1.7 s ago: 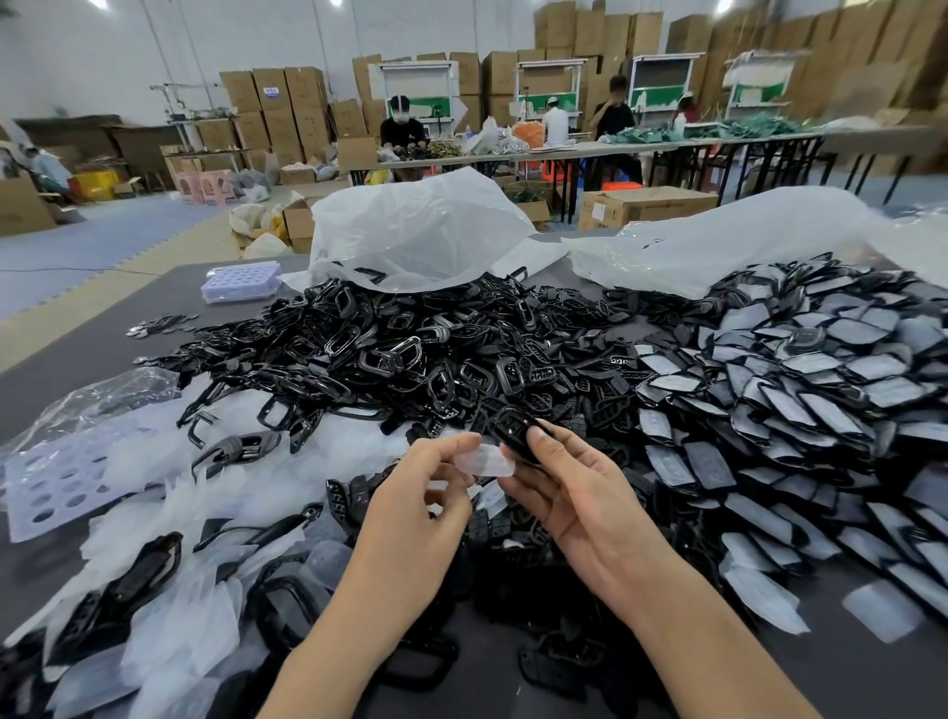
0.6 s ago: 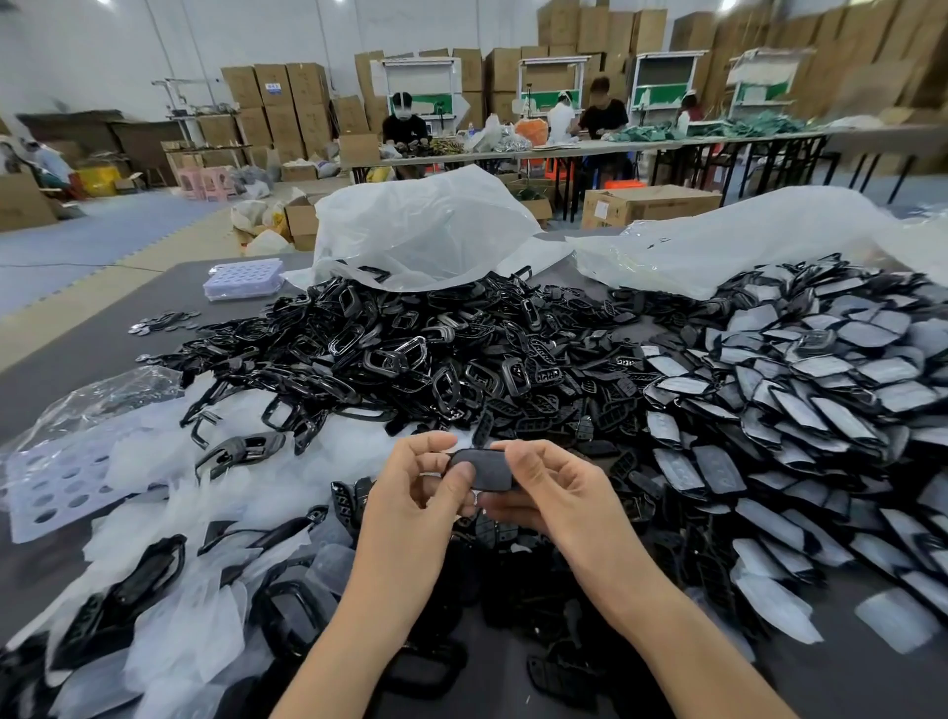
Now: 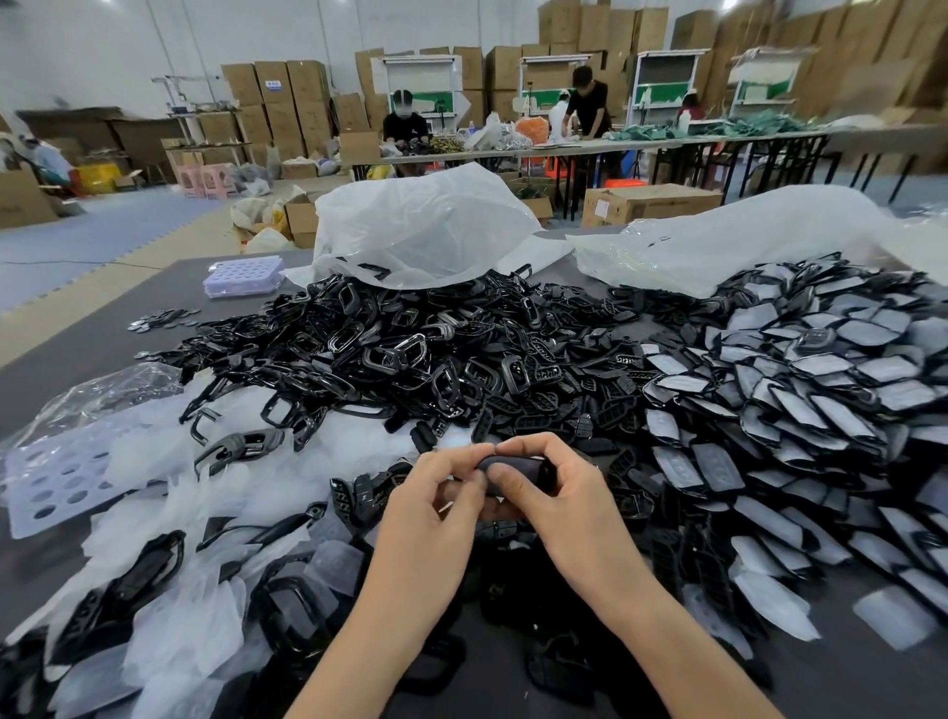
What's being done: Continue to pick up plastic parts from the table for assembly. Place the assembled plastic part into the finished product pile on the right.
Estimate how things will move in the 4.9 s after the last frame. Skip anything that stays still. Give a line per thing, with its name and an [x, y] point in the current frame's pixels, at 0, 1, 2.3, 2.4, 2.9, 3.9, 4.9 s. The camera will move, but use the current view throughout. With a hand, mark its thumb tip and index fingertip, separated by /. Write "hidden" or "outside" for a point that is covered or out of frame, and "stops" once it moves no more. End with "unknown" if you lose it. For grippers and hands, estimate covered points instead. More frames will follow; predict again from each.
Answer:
black plastic buckle: [518, 473] [504, 465] [550, 475] [549, 472] [496, 474] hidden hidden
translucent plastic cover: [511, 471] [501, 468] [551, 475] [549, 471] [494, 474] hidden hidden
left hand: [475, 479]/[499, 451] [478, 469]/[498, 466] [546, 548]/[592, 505] [529, 527]/[568, 487] [468, 464]/[485, 465] [484, 541]/[465, 490] [477, 474]/[474, 496]
right hand: [490, 466]/[490, 450] [508, 453]/[499, 447] [538, 451]/[572, 463] [532, 448]/[569, 463] [502, 467]/[488, 453] [524, 474]/[521, 432] [514, 391]/[514, 373]

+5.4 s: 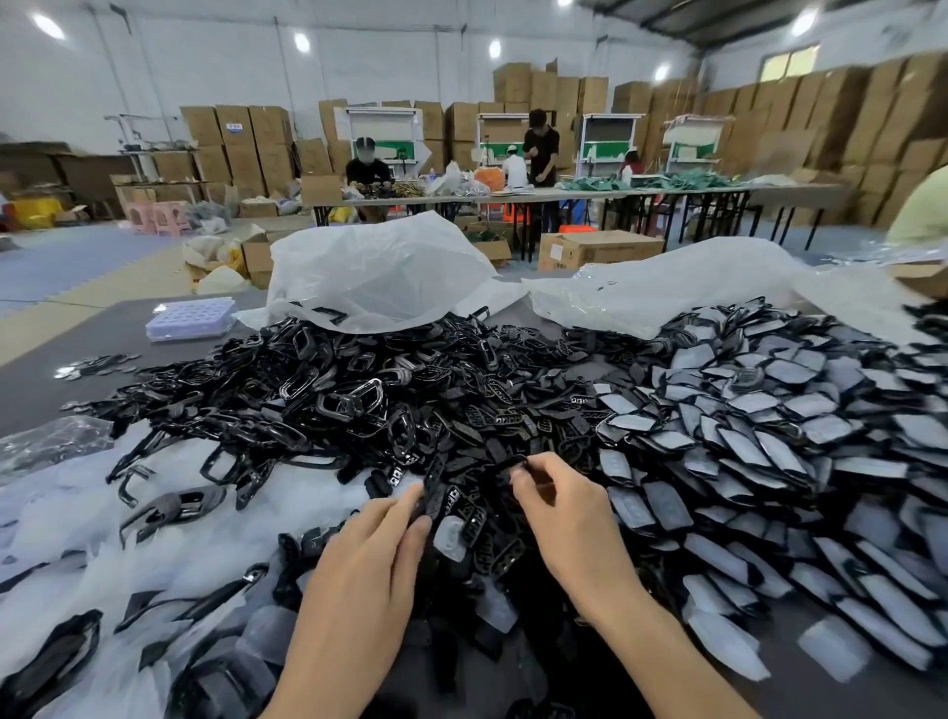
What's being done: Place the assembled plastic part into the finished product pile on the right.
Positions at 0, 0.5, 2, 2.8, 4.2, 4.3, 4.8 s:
black plastic buckle frame: [524, 474] [547, 496] [456, 517] [511, 483] [488, 486] [482, 489] [503, 483]
black plastic insert: hidden [437, 502] [447, 516] [508, 481] [487, 485] [480, 487] [502, 481]
translucent plastic cover: hidden hidden hidden [454, 540] [448, 513] [447, 519] [438, 522]
left hand: [428, 527]/[429, 475] [419, 505]/[454, 511] [425, 509]/[428, 502] [451, 553]/[452, 537] [431, 523]/[432, 518] [440, 529]/[432, 517] [452, 531]/[464, 529]
right hand: [515, 465]/[511, 479] [530, 471]/[526, 445] [461, 508]/[436, 488] [523, 476]/[517, 466] [496, 489]/[485, 476] [488, 492]/[479, 479] [503, 487]/[499, 479]

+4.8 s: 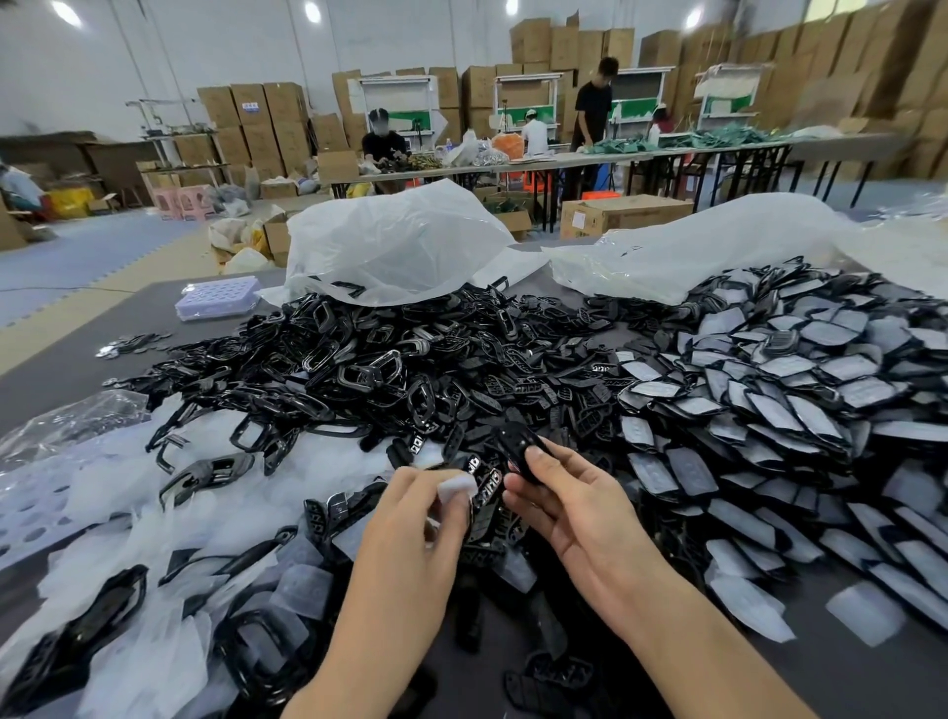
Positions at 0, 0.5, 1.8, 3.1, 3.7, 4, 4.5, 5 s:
black plastic buckle frame: [521, 449] [484, 470] [489, 483] [534, 493] [504, 485] [492, 490] [489, 492] [490, 482]
black plastic insert: [520, 448] [481, 468] hidden hidden hidden hidden hidden hidden
translucent plastic cover: [456, 486] [480, 503] [486, 486] [536, 493] [499, 485] [486, 492] [485, 494] [484, 485]
left hand: [470, 496]/[482, 493] [459, 489]/[475, 477] [464, 489]/[475, 480] [532, 579]/[581, 529] [465, 490]/[487, 485] [456, 490]/[473, 484] stops
right hand: [521, 454]/[517, 446] [486, 480]/[487, 472] [495, 473]/[480, 463] [517, 465]/[552, 477] [478, 483]/[472, 466] [491, 502]/[470, 468] [491, 502]/[476, 474] [494, 473]/[479, 467]

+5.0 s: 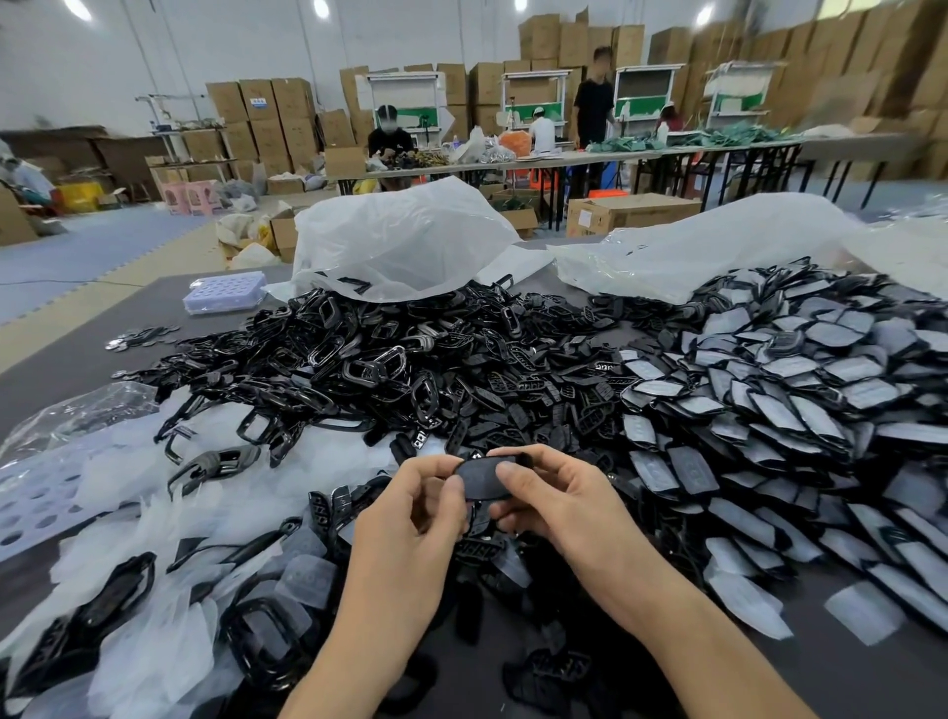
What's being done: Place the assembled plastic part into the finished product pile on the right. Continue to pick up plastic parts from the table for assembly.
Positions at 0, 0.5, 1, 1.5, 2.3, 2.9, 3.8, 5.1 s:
black plastic buckle frame: [492, 476] [600, 394] hidden hidden hidden hidden hidden hidden
translucent plastic cover: [486, 479] [597, 391] hidden hidden hidden hidden hidden hidden
black plastic buckle frame: hidden hidden hidden hidden hidden [551, 409] [486, 473] [524, 442]
black plastic insert: hidden hidden hidden hidden hidden [426, 461] [476, 473] [521, 442]
left hand: [457, 485]/[470, 474] [483, 503]/[486, 460] [495, 544]/[479, 486] [458, 511]/[450, 501] [407, 462]/[417, 462] [434, 466]/[433, 436] [461, 478]/[468, 465] [488, 554]/[465, 522]
right hand: [496, 468]/[481, 461] [612, 398]/[609, 397] [559, 435]/[559, 382] [504, 485]/[492, 464] [421, 417]/[414, 383] [563, 389]/[545, 398] [493, 460]/[496, 427] [532, 435]/[529, 426]

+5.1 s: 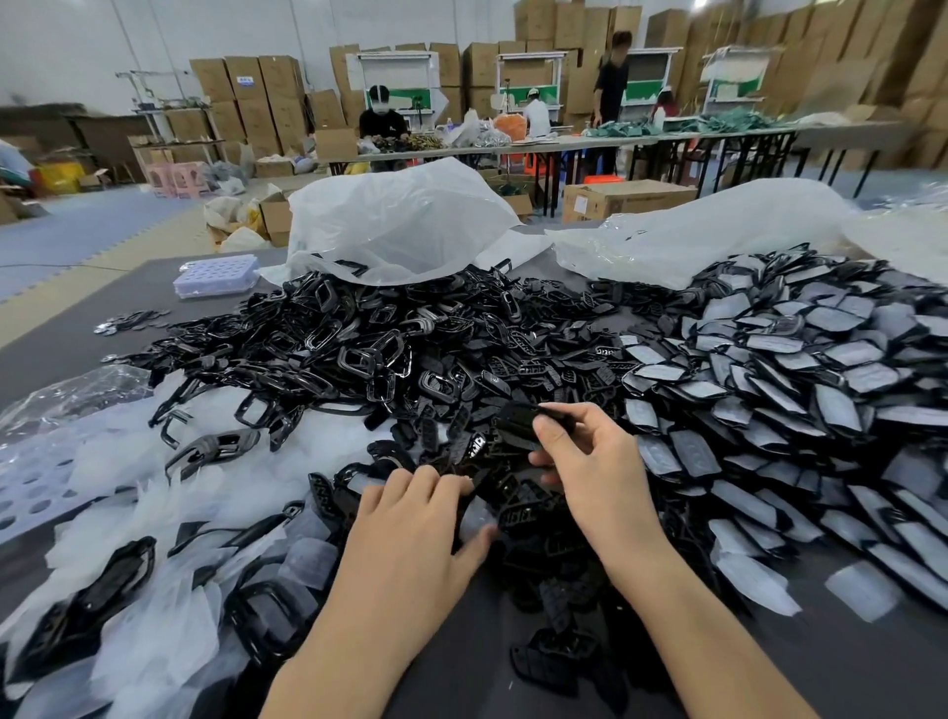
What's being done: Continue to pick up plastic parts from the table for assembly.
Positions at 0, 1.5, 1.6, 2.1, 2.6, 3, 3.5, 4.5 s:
black plastic buckle frame: [530, 426] [504, 415] [510, 414] [493, 437] [475, 450] [465, 457] [478, 455] [482, 456]
black plastic insert: [527, 426] [502, 413] [509, 412] [489, 434] hidden hidden hidden hidden
translucent plastic cover: [477, 519] [477, 487] [476, 489] [488, 472] [454, 457] [456, 458] [471, 458] [474, 458]
left hand: [494, 537]/[471, 506] [484, 485]/[487, 478] [478, 482]/[489, 480] [468, 464]/[479, 461] [437, 444]/[428, 436] [442, 449]/[452, 436] [449, 457]/[460, 446] [446, 456]/[466, 447]
right hand: [538, 418]/[535, 409] [505, 425]/[489, 419] [511, 420]/[492, 413] [493, 446]/[502, 435] [470, 458]/[475, 450] [466, 452]/[470, 446] [487, 445]/[480, 440] [486, 442]/[468, 435]

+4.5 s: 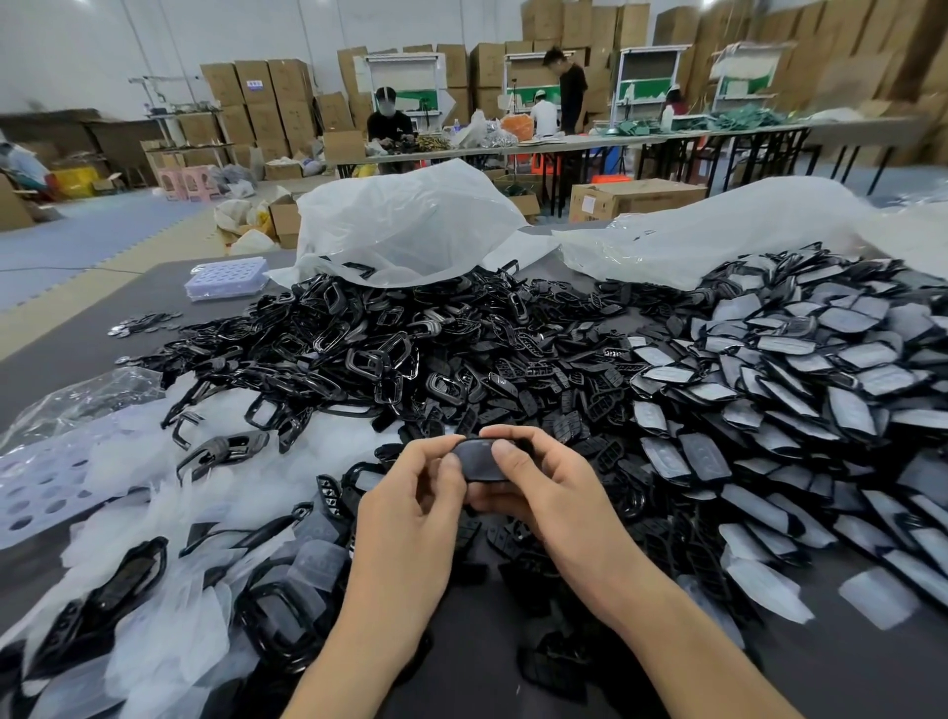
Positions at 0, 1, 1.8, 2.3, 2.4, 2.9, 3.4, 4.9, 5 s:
black plastic buckle frame: [489, 458] [507, 463] [501, 475] [534, 477] [530, 469] [530, 471] [490, 455] hidden hidden
translucent plastic cover: [481, 460] [503, 465] [500, 476] [534, 480] [530, 471] [529, 473] [484, 456] hidden hidden
left hand: [454, 457]/[473, 449] [474, 467]/[494, 449] [465, 463]/[500, 432] [490, 495]/[519, 464] [509, 516]/[545, 485] [474, 471]/[497, 448] [457, 458]/[466, 454] [501, 520]/[490, 485] [492, 519]/[482, 484]
right hand: [493, 443]/[476, 437] [488, 453]/[488, 442] [481, 456]/[486, 455] [504, 444]/[537, 460] [509, 442]/[543, 459] [507, 444]/[541, 457] [493, 443]/[472, 433] [688, 373]/[722, 344] [623, 384]/[633, 345]

